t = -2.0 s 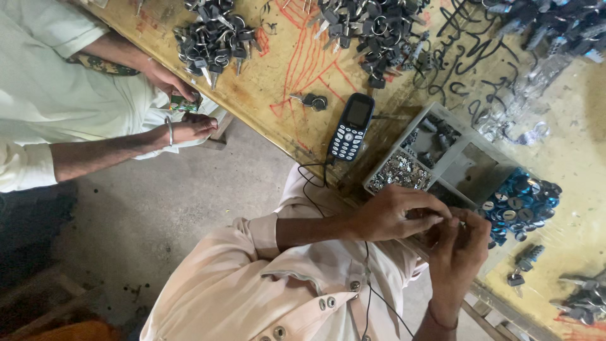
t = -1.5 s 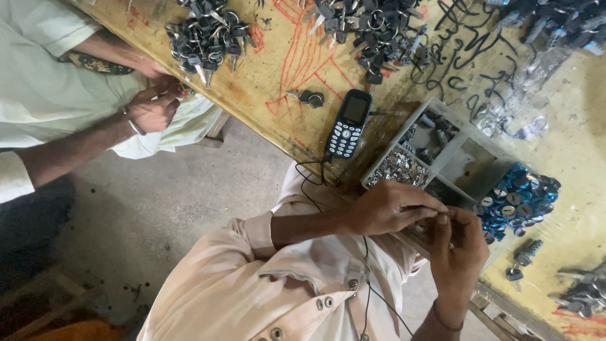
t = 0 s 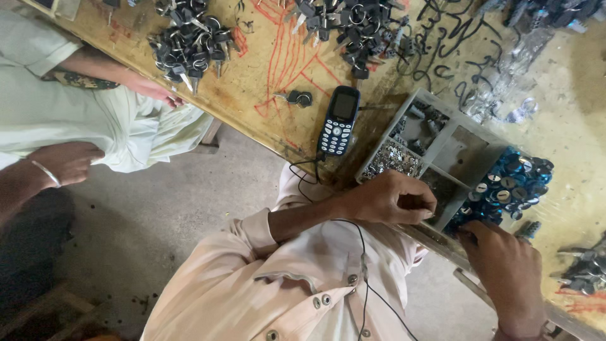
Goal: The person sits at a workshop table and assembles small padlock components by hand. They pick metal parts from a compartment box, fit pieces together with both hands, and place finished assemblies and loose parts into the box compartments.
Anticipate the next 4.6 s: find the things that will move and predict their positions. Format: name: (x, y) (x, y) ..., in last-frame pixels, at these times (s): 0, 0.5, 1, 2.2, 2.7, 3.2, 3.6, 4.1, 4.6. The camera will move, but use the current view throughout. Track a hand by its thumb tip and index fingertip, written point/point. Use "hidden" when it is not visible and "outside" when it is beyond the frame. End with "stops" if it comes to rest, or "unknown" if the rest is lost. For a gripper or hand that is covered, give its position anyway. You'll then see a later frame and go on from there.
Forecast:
left hand: (427, 218)/(429, 210) (428, 216)/(431, 207) (432, 216)/(438, 212) (418, 226)/(423, 223) (425, 201)/(431, 200) (442, 203)/(444, 210) (441, 203)/(436, 201) (439, 206)/(431, 204) (444, 209)/(437, 210)
right hand: (464, 238)/(468, 233) (479, 238)/(483, 233) (446, 221)/(451, 217) (437, 229)/(449, 220) (434, 130)/(446, 131) (457, 204)/(460, 192) (464, 207)/(459, 199) (467, 210)/(457, 199) (471, 213)/(467, 207)

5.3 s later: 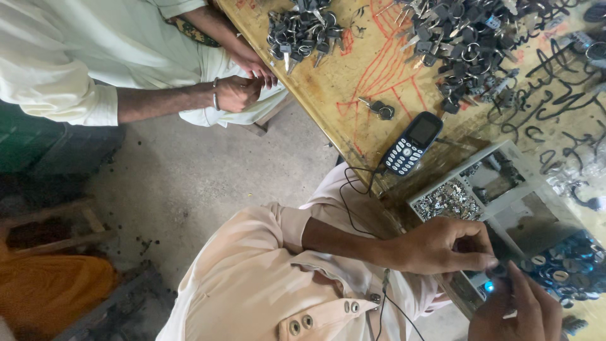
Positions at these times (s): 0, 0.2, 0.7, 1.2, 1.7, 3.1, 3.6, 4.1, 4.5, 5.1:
black keys on ring with lock cylinder: (572, 326) (572, 326) (572, 326) (572, 326) (572, 326) (572, 326) (572, 326) outside (486, 294) (470, 313)
grey lock cylinder plug: (500, 270) (494, 272) (499, 270) (487, 269) (475, 268) (449, 296) (457, 280) (462, 283) (457, 284) (472, 280)
blue lock cap: hidden hidden hidden hidden (494, 307) (452, 303) (465, 287) (472, 292) (464, 289) (474, 275)
left hand: (489, 267)/(480, 263) (487, 271)/(474, 263) (484, 277)/(493, 267) (488, 268)/(503, 261) (466, 268)/(485, 265) (444, 300)/(473, 296) (448, 275)/(479, 278) (447, 286)/(483, 283) (444, 285)/(470, 275) (445, 300)/(450, 289)
right hand: (507, 287)/(511, 280) (506, 289)/(507, 280) (476, 281)/(507, 275) outside (490, 314)/(501, 314) (467, 308)/(474, 296) outside outside (460, 303)/(501, 313) (432, 325)/(474, 286)

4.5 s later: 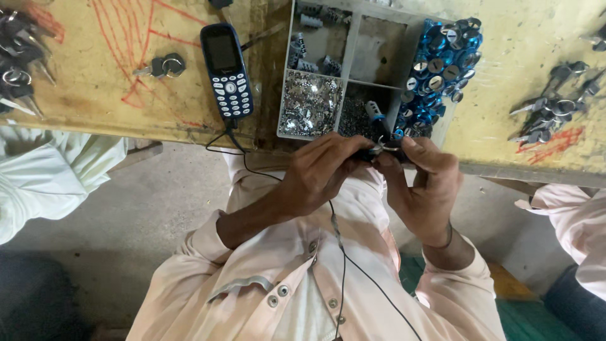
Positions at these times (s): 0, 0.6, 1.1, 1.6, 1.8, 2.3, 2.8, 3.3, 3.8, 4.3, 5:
black keys on ring with lock cylinder: (386, 142) (380, 177) hidden hidden hidden hidden hidden hidden hidden hidden hidden
blue lock cap: (369, 152) (363, 138) hidden hidden hidden hidden hidden hidden hidden hidden hidden
tiny metal lock plate: hidden hidden hidden hidden (328, 117) (370, 133) (356, 148) (356, 154) (365, 159) (362, 172) (346, 158)
left hand: (356, 161)/(363, 139) (360, 179)/(358, 164) (315, 118)/(306, 115) (313, 123)/(306, 120) (319, 128)/(320, 116) (359, 139)/(365, 126) (349, 156)/(351, 148) (353, 156)/(355, 150) (356, 160)/(361, 155) (355, 174)/(359, 168) (340, 163)/(343, 158)
right hand: (378, 164)/(408, 145) (362, 212)/(365, 152) (358, 128)/(365, 120) (363, 122)/(367, 115) (374, 123)/(372, 124) (379, 128)/(363, 132) (367, 153)/(363, 143) (433, 141)/(439, 138) (372, 167)/(379, 163) (365, 169)/(373, 169) (337, 65)/(339, 52)

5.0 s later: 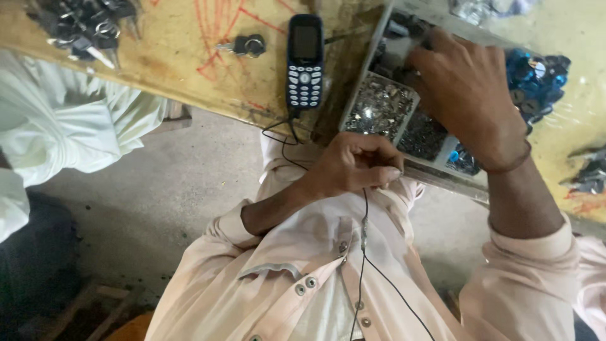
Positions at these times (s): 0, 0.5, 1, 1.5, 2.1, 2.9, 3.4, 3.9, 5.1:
grey lock cylinder plug: hidden (430, 124) (430, 164) (416, 166) (417, 168) (418, 168) (422, 173) (433, 179) (405, 150)
blue lock cap: hidden hidden hidden hidden hidden hidden (505, 179) (436, 187) (413, 155)
tiny metal lock plate: (401, 171) (408, 158) (421, 166) hidden hidden hidden hidden hidden hidden
left hand: (394, 176)/(397, 171) (398, 162)/(402, 158) (417, 168)/(408, 165) (413, 170)/(407, 167) (408, 174)/(418, 165) (414, 172)/(418, 164) (408, 177)/(421, 173) (413, 192)/(421, 184) (409, 159)/(421, 145)
right hand: (413, 79)/(418, 66) (416, 136)/(432, 103) (436, 162)/(437, 149) (437, 177)/(431, 161) (505, 177)/(513, 168) (482, 164)/(491, 166) (502, 173)/(503, 170) (448, 190)/(445, 178) outside

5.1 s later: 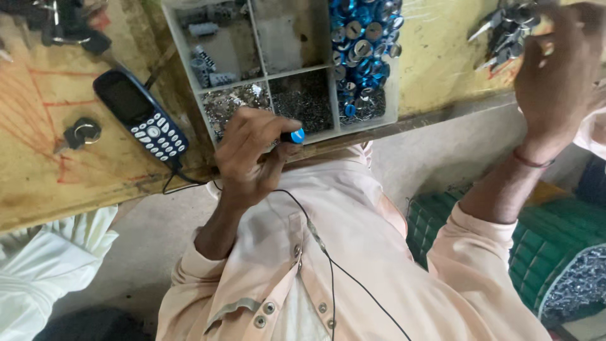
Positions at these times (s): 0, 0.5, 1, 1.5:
grey lock cylinder plug: (287, 136) (301, 139) (317, 143) hidden
blue lock cap: (297, 136) (313, 139) (324, 141) (345, 154)
black keys on ring: hidden (557, 31) (370, 129) (353, 148)
left hand: (299, 141)/(295, 125) (305, 141)/(308, 124) (315, 148)/(315, 126) (346, 161)/(344, 140)
right hand: (545, 51)/(544, 26) (562, 30)/(547, 16) (370, 118)/(360, 99) (357, 147)/(344, 120)

